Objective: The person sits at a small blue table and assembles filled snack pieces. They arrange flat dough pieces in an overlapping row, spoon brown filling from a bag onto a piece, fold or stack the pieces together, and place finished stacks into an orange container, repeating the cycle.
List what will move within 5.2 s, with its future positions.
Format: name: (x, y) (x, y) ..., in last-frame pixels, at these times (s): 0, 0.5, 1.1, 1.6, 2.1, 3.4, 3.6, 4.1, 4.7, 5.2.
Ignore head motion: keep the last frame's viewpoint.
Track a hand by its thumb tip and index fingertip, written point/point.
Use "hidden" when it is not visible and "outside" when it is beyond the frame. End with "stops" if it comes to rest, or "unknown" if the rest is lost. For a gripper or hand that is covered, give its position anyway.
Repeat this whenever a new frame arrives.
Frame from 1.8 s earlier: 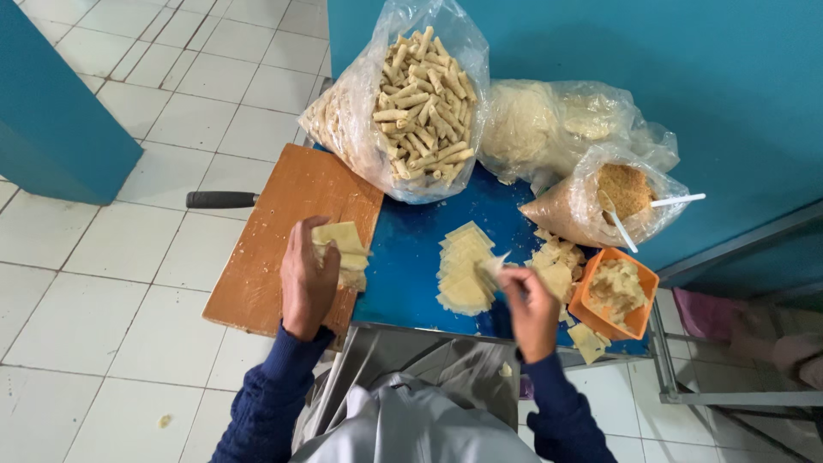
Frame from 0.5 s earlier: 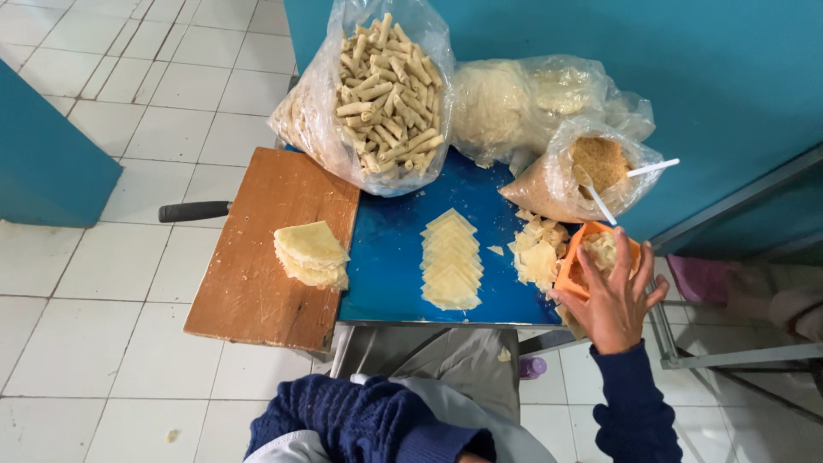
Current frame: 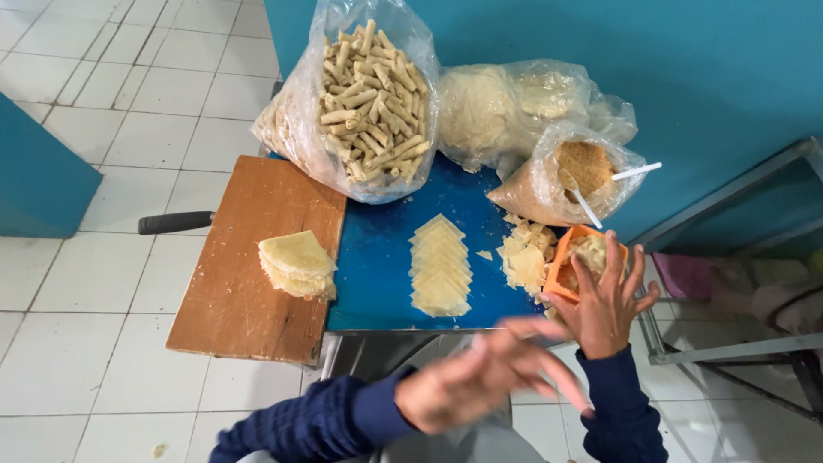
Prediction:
left hand: (476, 342)/(556, 342) (397, 283)/(439, 270) (386, 293)/(423, 277) (402, 300)/(428, 283) (436, 320)/(435, 284) (455, 325)/(439, 292) (457, 318)/(440, 288) (455, 291)/(445, 258) (452, 293)/(442, 261) (456, 283)/(443, 262)
right hand: (546, 300)/(573, 259) (550, 302)/(570, 277) (555, 304)/(575, 281) (558, 301)/(584, 284) (479, 295)/(458, 279) (496, 277)/(455, 255) (499, 265)/(463, 243) (482, 263)/(450, 242) (494, 263)/(457, 253) (497, 244)/(445, 231)

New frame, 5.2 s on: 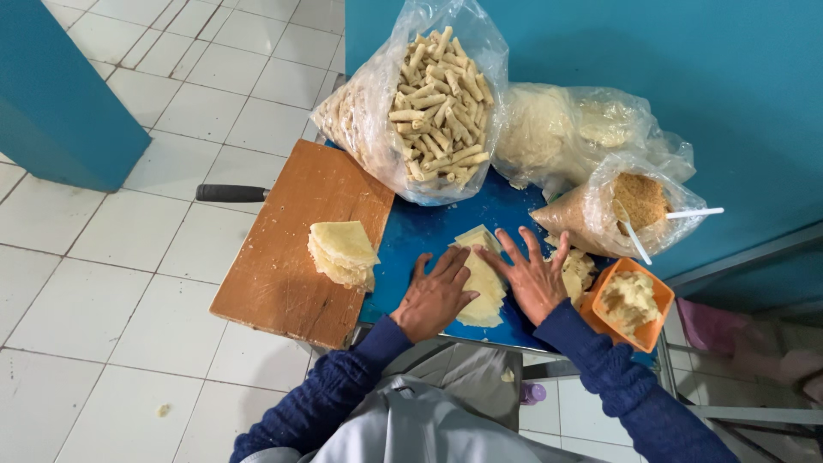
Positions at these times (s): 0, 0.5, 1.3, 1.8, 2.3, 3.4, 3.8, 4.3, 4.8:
left hand: (476, 296)/(466, 273) (472, 294)/(461, 271) (466, 292)/(455, 268) (469, 293)/(457, 273) (470, 289)/(460, 266) (470, 282)/(464, 252) stops
right hand: (522, 264)/(472, 243) (561, 267)/(551, 238) (591, 333)/(607, 324) (605, 341)/(619, 323) (570, 318)/(580, 297) (509, 267)/(467, 244) (512, 242)/(473, 215) (494, 209)/(460, 217) (494, 251)/(477, 223)

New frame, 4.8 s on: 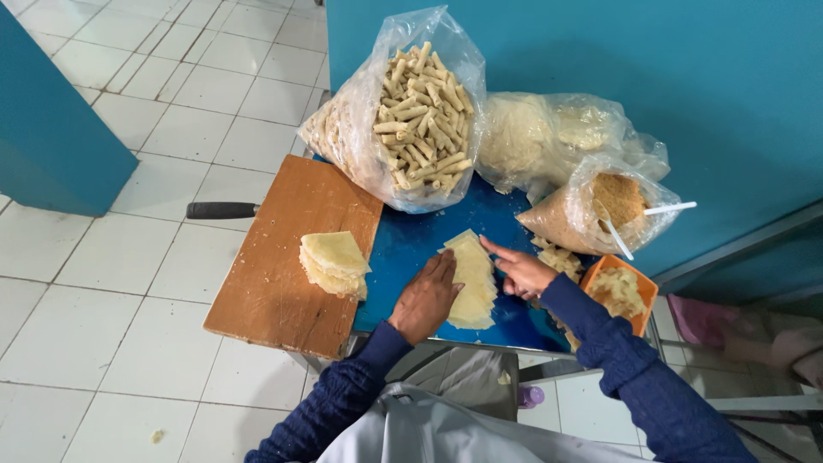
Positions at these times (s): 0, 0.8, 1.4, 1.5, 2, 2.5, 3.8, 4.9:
white plastic spoon: (615, 235) (618, 228) (618, 234) (621, 232) (504, 308) (486, 311) (607, 226) (616, 238)
left hand: (464, 286)/(456, 259) (456, 282)/(455, 255) (445, 305)/(435, 286) (444, 309)/(433, 292) (445, 315)/(433, 301) (441, 311)/(434, 300) (437, 312)/(434, 310) (457, 321)/(451, 316)
right hand: (485, 257)/(467, 229) (628, 241)/(624, 227) (634, 247)/(629, 236) (638, 252)/(633, 241) (533, 322)/(522, 310) (519, 325)/(505, 308) (604, 243)/(600, 226) (484, 332)/(479, 317)

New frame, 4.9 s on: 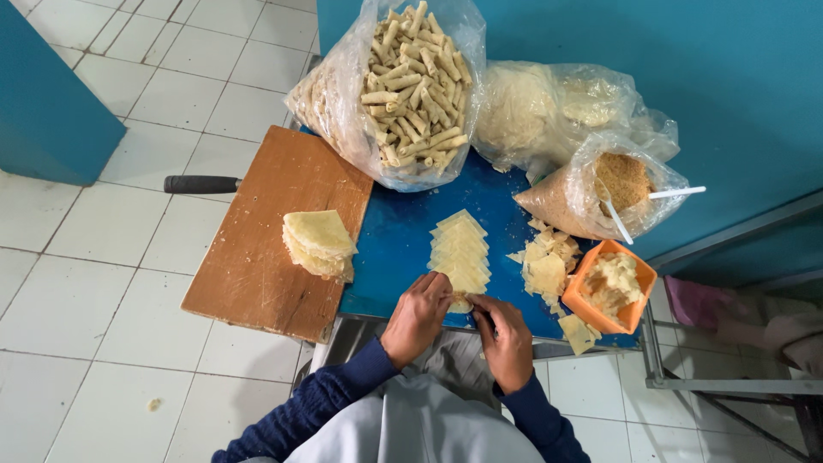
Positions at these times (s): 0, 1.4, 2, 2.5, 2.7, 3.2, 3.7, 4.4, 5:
thin pale dough wrapper: (459, 300) (456, 294) (459, 295) (457, 296) (456, 288) (461, 266) hidden hidden hidden
left hand: (451, 299)/(445, 294) (451, 295)/(451, 291) (453, 288)/(450, 286) (452, 296)/(449, 285) (451, 307)/(449, 287) (457, 329)/(461, 296) (462, 325)/(471, 293) (456, 327)/(463, 295) (452, 327)/(460, 296)
right hand: (478, 311)/(474, 296) (463, 298)/(466, 290) (462, 297)/(465, 286) (477, 302)/(469, 285) (481, 297)/(465, 272) (470, 270)/(465, 242) (567, 158)/(571, 124) (638, 232)/(638, 225) (649, 243)/(643, 231)

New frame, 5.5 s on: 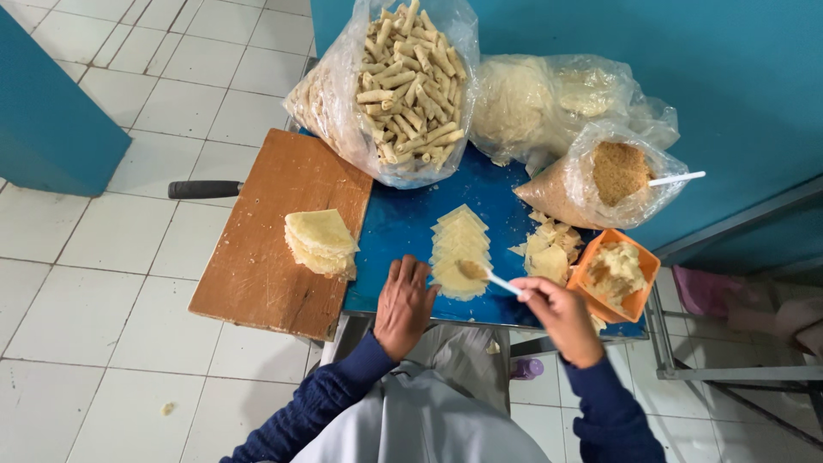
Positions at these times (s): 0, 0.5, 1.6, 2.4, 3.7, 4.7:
white plastic spoon: (496, 280) (479, 286) (598, 185) stops
left hand: (435, 290)/(430, 273) (435, 288)/(430, 277) (444, 287)/(441, 283) (441, 289)/(443, 281) (452, 291)/(455, 283) (450, 281)/(454, 277)
right hand: (525, 292)/(517, 282) (515, 299)/(502, 283) (502, 281)/(501, 272) (488, 292)/(490, 286) (475, 279)/(476, 274) (467, 281)/(467, 277)

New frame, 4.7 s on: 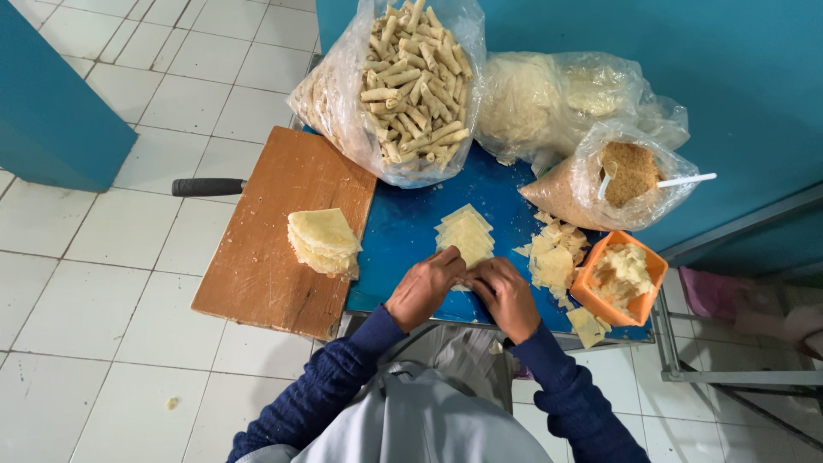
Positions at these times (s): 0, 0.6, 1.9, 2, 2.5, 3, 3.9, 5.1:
white plastic spoon: (606, 184) (606, 184) (606, 184) (606, 184) (606, 184) (632, 185) (617, 155) (639, 208)
thin pale dough wrapper: (464, 280) (462, 280) (485, 101) hidden hidden hidden hidden hidden
left hand: (453, 280)/(457, 276) (452, 288)/(454, 275) (465, 310)/(474, 279) (464, 309)/(473, 279) (465, 309)/(473, 279) (462, 309)/(470, 280) (457, 310)/(466, 281) (455, 311)/(465, 284)
right hand: (470, 280)/(471, 276) (474, 286)/(468, 272) (537, 137)/(530, 104) (568, 123)/(564, 92) (622, 192)/(625, 184) (637, 194)/(635, 188) (639, 150)/(632, 160) (661, 222)/(659, 213)

